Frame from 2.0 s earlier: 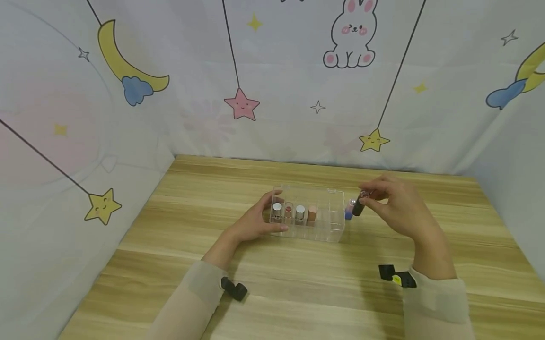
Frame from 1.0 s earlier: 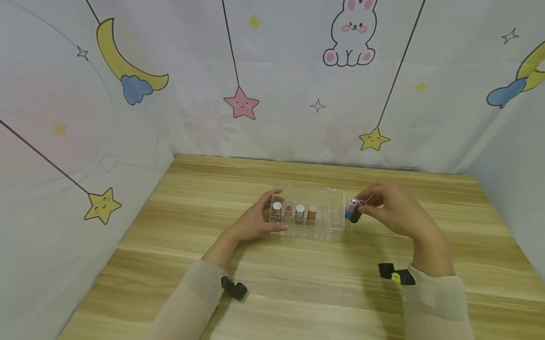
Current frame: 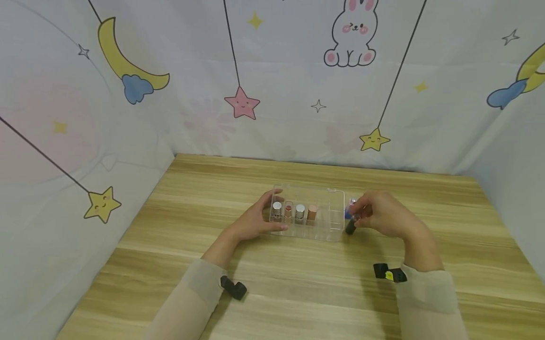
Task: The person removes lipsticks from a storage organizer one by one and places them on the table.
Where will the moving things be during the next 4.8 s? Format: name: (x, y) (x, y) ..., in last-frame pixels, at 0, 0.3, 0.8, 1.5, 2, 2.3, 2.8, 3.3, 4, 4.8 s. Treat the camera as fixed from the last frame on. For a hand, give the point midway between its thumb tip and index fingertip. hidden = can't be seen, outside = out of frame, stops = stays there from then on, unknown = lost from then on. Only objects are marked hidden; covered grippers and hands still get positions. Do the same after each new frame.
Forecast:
right hand: (348, 218) (347, 220) (347, 224) (345, 222) (332, 206) (321, 207) (314, 207) (305, 206) (304, 208) (305, 210)

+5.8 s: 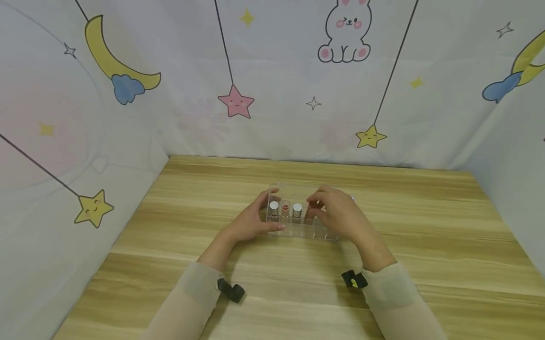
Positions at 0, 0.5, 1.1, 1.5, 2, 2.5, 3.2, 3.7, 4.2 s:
tan square lipstick: (311, 212) (312, 210) (312, 208) (315, 204) (320, 198) (335, 190) (350, 186) (358, 184) (361, 184)
right hand: (304, 207) (306, 203) (308, 202) (313, 199) (319, 195) (337, 186) (352, 180) (360, 178) (362, 177)

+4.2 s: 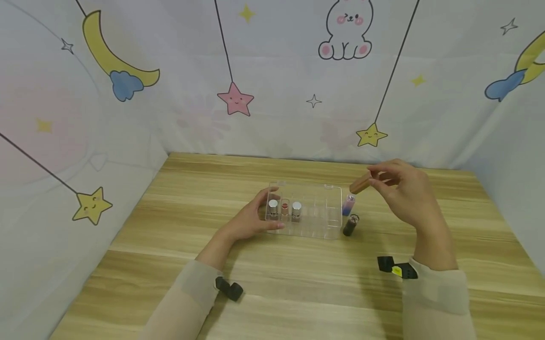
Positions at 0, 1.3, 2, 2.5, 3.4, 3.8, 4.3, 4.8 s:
tan square lipstick: (361, 183) (368, 184) (370, 188) (370, 191) (370, 201) (369, 206) stops
right hand: (362, 176) (366, 176) (368, 177) (366, 184) (363, 192) (362, 196) stops

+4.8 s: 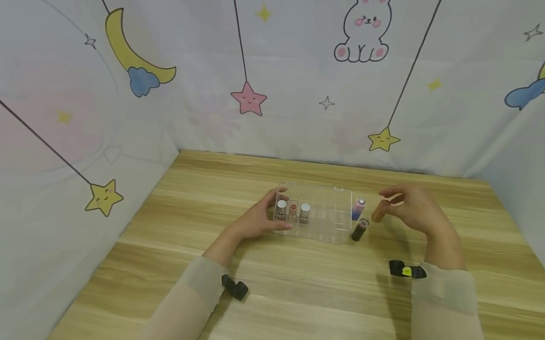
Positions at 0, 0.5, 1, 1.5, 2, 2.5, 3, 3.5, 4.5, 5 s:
right hand: (371, 200) (359, 195) (332, 196) (302, 204) (296, 209) (297, 210) (299, 209) (299, 210) (300, 206) (302, 204)

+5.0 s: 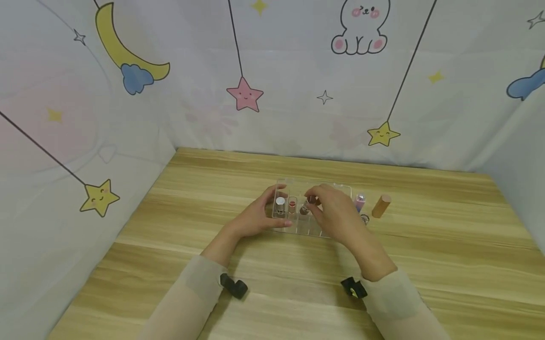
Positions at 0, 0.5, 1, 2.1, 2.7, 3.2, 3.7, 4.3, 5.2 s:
silver and clear lipstick with reddish base: (305, 208) (307, 205) (308, 202) (331, 193) (348, 189) (356, 189) (368, 192) (373, 193) (380, 194)
right hand: (300, 201) (303, 199) (306, 197) (329, 187) (349, 182) (357, 183) (366, 183) (371, 185) (378, 188)

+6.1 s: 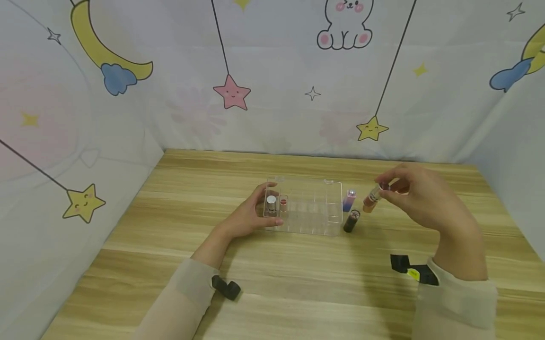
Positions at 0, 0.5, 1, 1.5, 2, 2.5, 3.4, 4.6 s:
silver and clear lipstick with reddish base: (375, 195) (376, 205) (372, 217) (374, 220) (373, 223) stops
right hand: (370, 188) (371, 200) (368, 211) (370, 217) (367, 219) (365, 220) (345, 195) (322, 191)

